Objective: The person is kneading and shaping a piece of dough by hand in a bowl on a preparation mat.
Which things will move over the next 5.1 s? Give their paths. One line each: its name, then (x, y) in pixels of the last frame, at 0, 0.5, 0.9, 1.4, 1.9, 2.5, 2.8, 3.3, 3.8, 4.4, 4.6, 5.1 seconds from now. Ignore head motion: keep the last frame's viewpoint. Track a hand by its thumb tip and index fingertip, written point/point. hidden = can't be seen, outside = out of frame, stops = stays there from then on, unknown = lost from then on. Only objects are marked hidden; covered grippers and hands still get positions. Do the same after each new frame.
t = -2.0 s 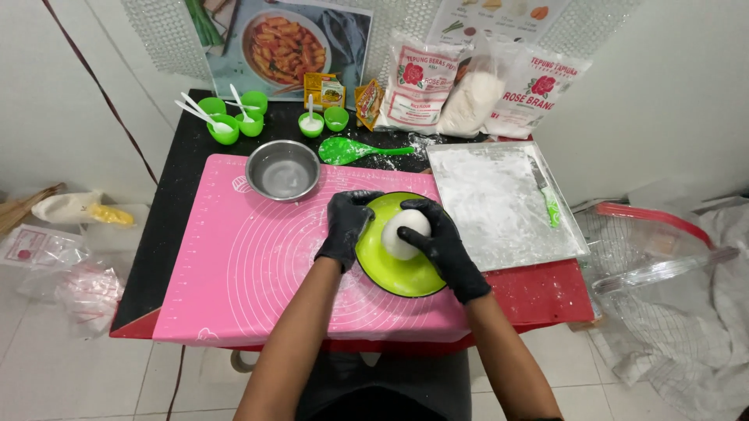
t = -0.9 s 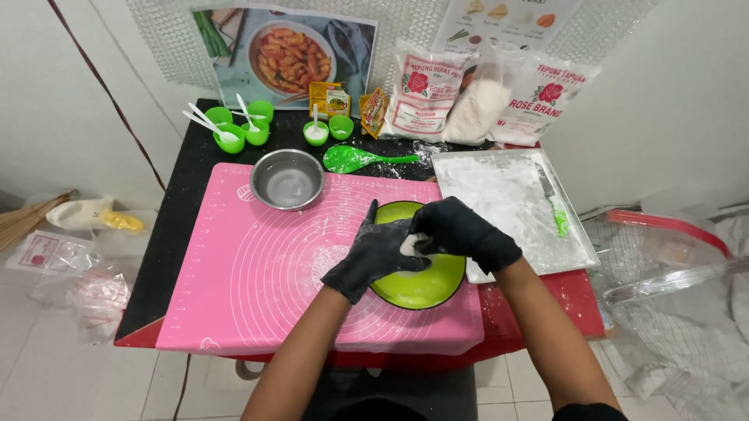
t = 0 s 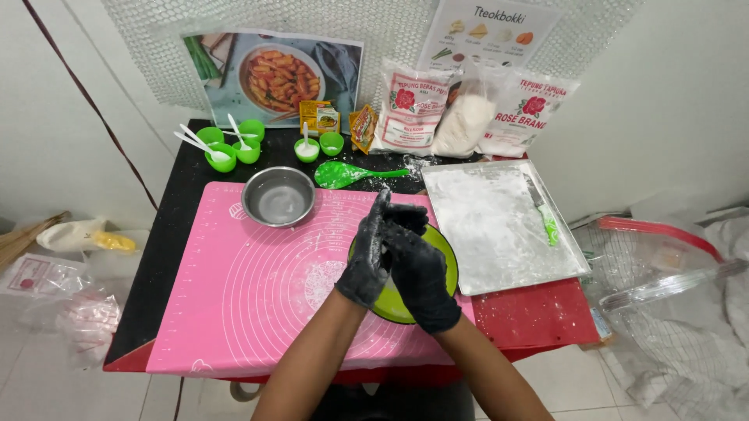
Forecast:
left hand: (395, 184)/(408, 196) (380, 184)/(401, 194) (409, 177)/(425, 183) (379, 183)/(410, 187) (373, 187)/(403, 193) (373, 183)/(410, 191) (381, 189)/(411, 188) (394, 216)/(413, 224) (396, 212)/(400, 196) (354, 200)/(385, 198) (353, 191)/(387, 180) (390, 227)/(383, 208)
right hand: (389, 245)/(387, 237) (383, 235)/(382, 235) (384, 245)/(388, 219) (385, 238)/(381, 222) (375, 257)/(380, 240) (385, 239)/(380, 227) (361, 233)/(376, 212) (354, 251)/(366, 201) (352, 225)/(363, 187) (375, 211)/(397, 152) (351, 249)/(367, 190) (341, 260)/(363, 187)

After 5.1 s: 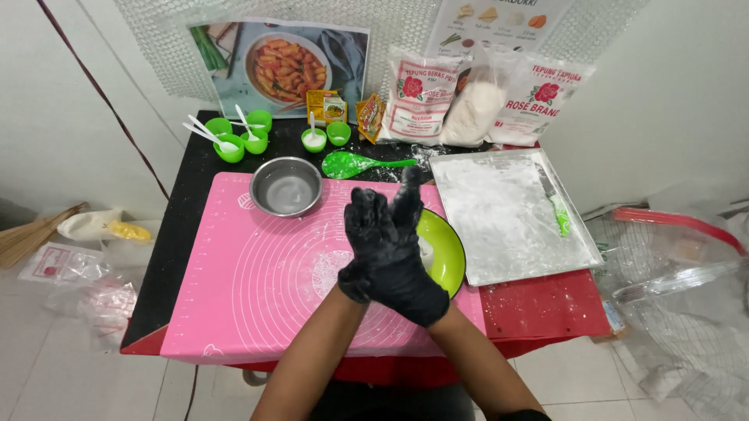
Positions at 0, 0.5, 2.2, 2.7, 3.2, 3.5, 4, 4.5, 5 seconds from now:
left hand: (398, 219)/(390, 199) (417, 218)/(397, 199) (342, 196)/(406, 179) (329, 190)/(399, 167) (343, 200)/(398, 177) (341, 197)/(408, 178) (356, 210)/(401, 174) (342, 215)/(398, 199) (356, 210)/(402, 177)
right hand: (348, 252)/(370, 178) (359, 213)/(370, 174) (389, 199)/(422, 159) (375, 222)/(398, 177) (367, 238)/(400, 184) (378, 189)/(396, 157) (400, 173)/(432, 139) (394, 173)/(410, 149) (399, 184)/(431, 150)

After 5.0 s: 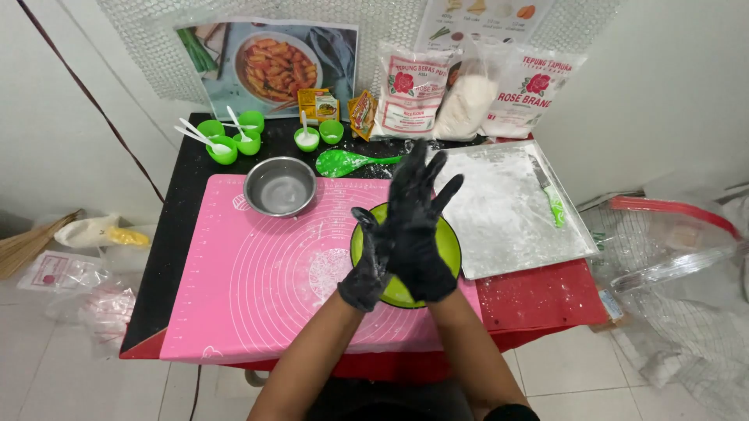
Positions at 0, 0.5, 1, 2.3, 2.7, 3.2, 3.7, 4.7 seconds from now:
left hand: (350, 207)/(394, 173) (342, 199)/(401, 176) (339, 226)/(370, 166) (332, 192)/(395, 168) (341, 177)/(398, 158) (349, 172)/(401, 171) (352, 199)/(406, 188) (334, 199)/(386, 182)
right hand: (392, 180)/(423, 146) (420, 189)/(415, 156) (391, 203)/(411, 167) (418, 178)/(439, 146) (411, 197)/(431, 174) (398, 178)/(432, 143) (389, 179)/(411, 148) (348, 225)/(389, 169)

